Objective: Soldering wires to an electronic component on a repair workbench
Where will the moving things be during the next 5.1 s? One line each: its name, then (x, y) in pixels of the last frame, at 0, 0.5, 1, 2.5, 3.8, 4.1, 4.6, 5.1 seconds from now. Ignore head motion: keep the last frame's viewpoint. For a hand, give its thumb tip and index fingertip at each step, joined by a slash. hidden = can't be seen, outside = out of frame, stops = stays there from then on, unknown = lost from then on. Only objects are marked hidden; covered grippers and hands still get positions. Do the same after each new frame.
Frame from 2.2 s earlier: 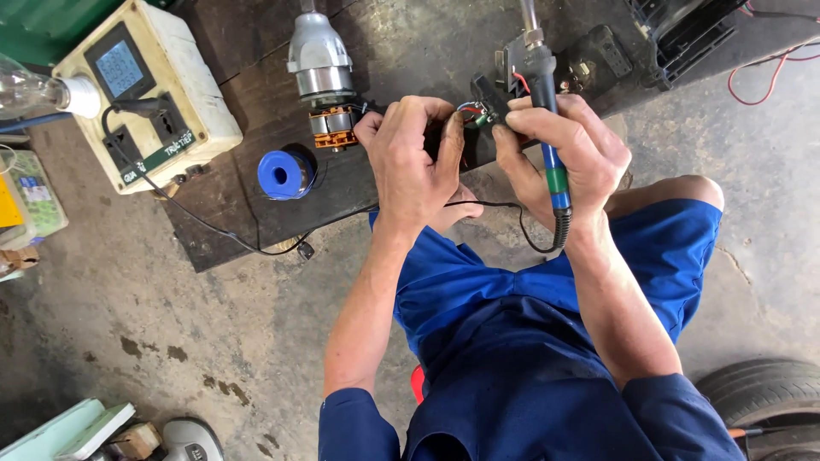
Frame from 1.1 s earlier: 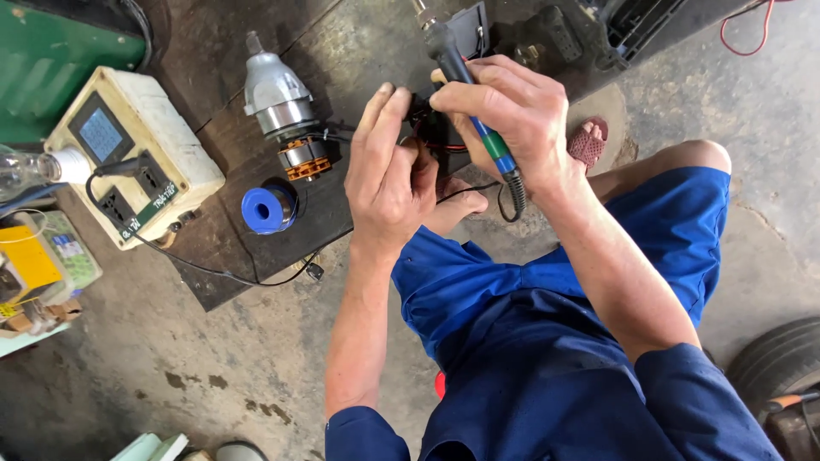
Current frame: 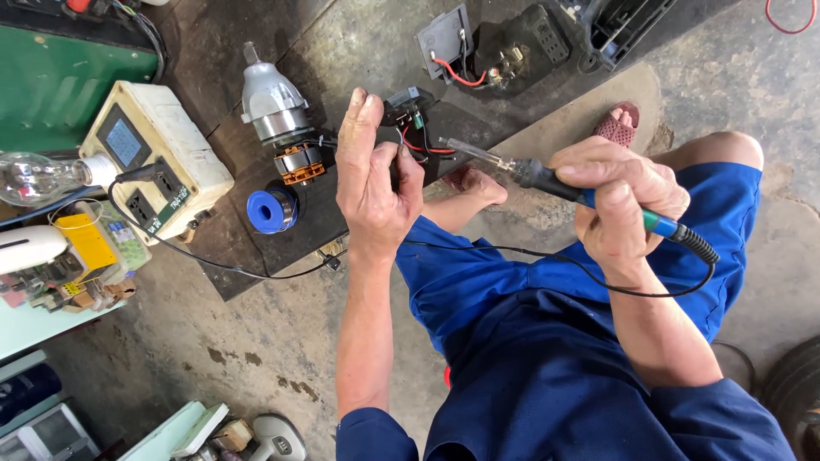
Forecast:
blue-handled soldering iron: (564, 187) (548, 165) (521, 160) (510, 158) (509, 159) (527, 165) (612, 183) (702, 199)
left hand: (401, 150)/(401, 149) (400, 148)/(399, 134) (399, 150)/(396, 125) (394, 150)/(388, 117) (393, 149)/(389, 120) (396, 149)/(394, 124) (400, 151)/(389, 117) (395, 146)/(390, 116)
right hand: (611, 182)/(567, 179) (529, 153)/(546, 150) (502, 147)/(513, 144) (491, 143)/(502, 144) (491, 144)/(500, 146) (516, 146)/(526, 148) (608, 169)/(617, 158) (710, 196)/(727, 188)

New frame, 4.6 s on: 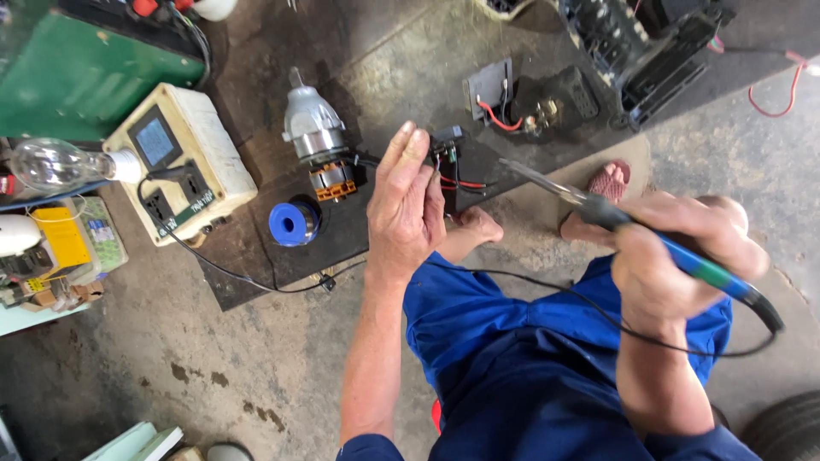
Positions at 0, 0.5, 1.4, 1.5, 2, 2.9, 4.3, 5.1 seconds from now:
blue-handled soldering iron: (630, 228) (709, 250) (723, 263) (716, 261) (692, 223) (469, 134) (484, 149) (486, 155)
left hand: (436, 179)/(430, 147) (431, 174)/(429, 146) (434, 175)/(431, 145) (435, 175)/(430, 142) (433, 175)/(431, 145) (430, 179)/(434, 166) (408, 191)/(410, 183) (426, 178)/(433, 189)
right hand: (626, 214)/(637, 206) (716, 247)/(730, 243) (731, 258)/(735, 252) (724, 257)/(729, 252) (756, 260)/(712, 239) (452, 137)/(453, 139) (463, 155)/(469, 151) (464, 153)/(474, 157)

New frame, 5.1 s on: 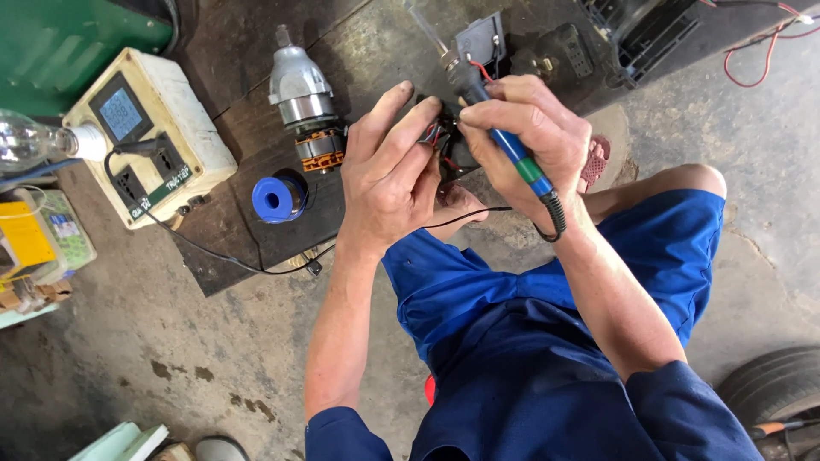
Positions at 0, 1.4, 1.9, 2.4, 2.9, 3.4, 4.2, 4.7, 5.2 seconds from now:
blue-handled soldering iron: (484, 113) (603, 190) (497, 103) (501, 101) (643, 213) (589, 218) (558, 203) (551, 192) (551, 190)
black circuit module with wires: (446, 118) (454, 109) (451, 104) (459, 107) stops
left hand: (421, 141)/(428, 154) (446, 133)/(439, 148) (452, 139)/(441, 135) (443, 135)/(445, 139) (447, 127)/(447, 135) (452, 126)/(450, 133) (456, 129)/(451, 136) (453, 130)/(450, 139) (458, 131)/(453, 131)
right hand: (461, 113)/(472, 114) (617, 184)/(621, 180) (464, 106)/(478, 101) (466, 105)/(488, 104) (654, 220)/(656, 196) (578, 205)/(597, 202) (539, 185)/(560, 189) (528, 176)/(548, 178) (532, 169)/(548, 162)

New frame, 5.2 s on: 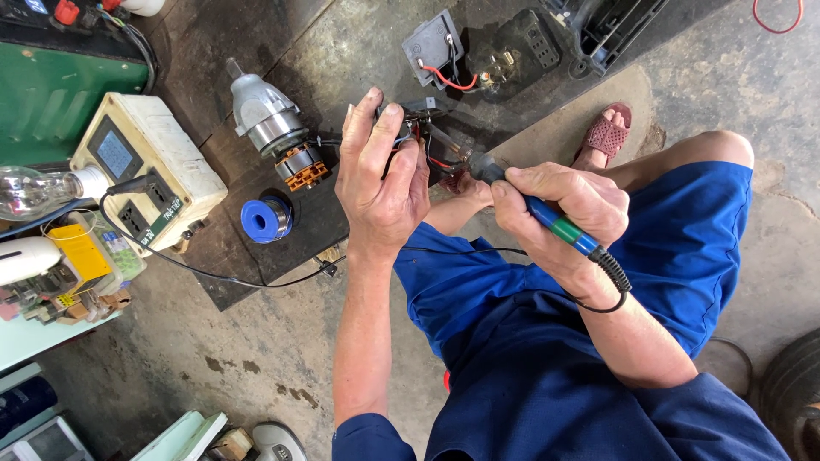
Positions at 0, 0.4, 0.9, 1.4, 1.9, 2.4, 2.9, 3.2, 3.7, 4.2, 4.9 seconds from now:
right hand: (500, 175)/(515, 167) (499, 177)/(514, 174) (498, 175)/(513, 173) (501, 174)/(514, 175) (507, 171)/(517, 173) (502, 171)/(514, 178) (501, 171)/(513, 178) (500, 171)/(515, 176) (499, 172)/(516, 177) (497, 172)/(509, 185) (495, 171)/(507, 184)

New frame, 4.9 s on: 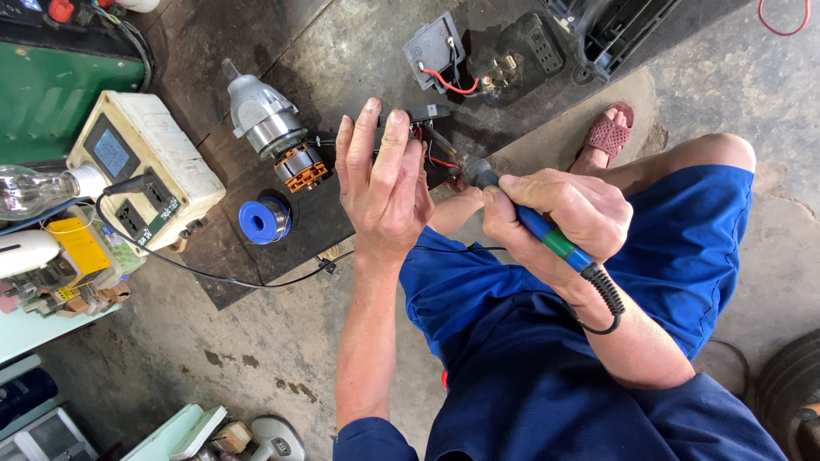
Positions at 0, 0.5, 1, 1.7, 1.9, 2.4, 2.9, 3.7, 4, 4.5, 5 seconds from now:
blue-handled soldering iron: (512, 202) (514, 202) (514, 202) (525, 205) (531, 205) (517, 200) (517, 198) (535, 207) (594, 217) (593, 212) (603, 205)
left hand: (421, 148)/(418, 137) (420, 151)/(418, 137) (417, 152)/(416, 135) (419, 147)/(418, 133) (419, 146)/(417, 135) (418, 146)/(418, 136) (417, 146)/(419, 132) (421, 141)/(419, 135) (424, 140)/(421, 131) (503, 165)/(420, 132) (497, 155)/(420, 132)
right hand: (496, 177)/(508, 191) (498, 176)/(508, 188) (500, 178)/(507, 188) (505, 182)/(518, 190) (514, 177)/(529, 188) (499, 175)/(514, 188) (496, 174)/(510, 186) (515, 189)/(532, 190) (579, 209)/(600, 209) (586, 202)/(604, 200) (611, 199)/(619, 193)

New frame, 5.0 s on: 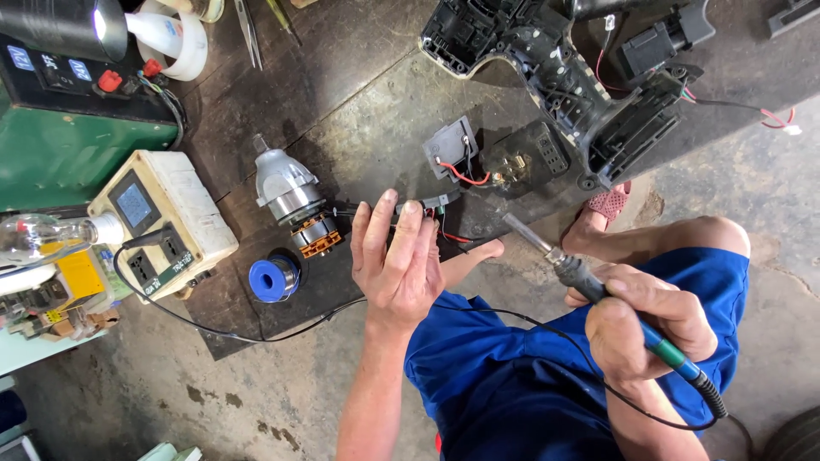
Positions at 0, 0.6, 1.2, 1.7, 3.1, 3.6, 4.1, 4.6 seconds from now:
blue-handled soldering iron: (605, 298) (519, 209) (484, 209) (486, 230) (480, 234) (475, 234) (479, 234) (485, 238)
black circuit module with wires: (434, 205) (435, 207) (429, 214) (424, 218) (417, 227) stops
left hand: (504, 240)/(433, 218) (430, 224)/(433, 216) (423, 229)/(431, 216) (414, 229)/(411, 227) (400, 288)/(402, 277) (387, 290)/(400, 282) (410, 255)/(412, 250) (406, 254)/(409, 254)
right hand: (612, 294)/(620, 290) (474, 225)/(491, 213) (450, 217)/(463, 220) (443, 235)/(468, 244) (439, 236)/(465, 246) (438, 235)/(458, 247) (437, 240)/(458, 243) (439, 248)/(466, 252)

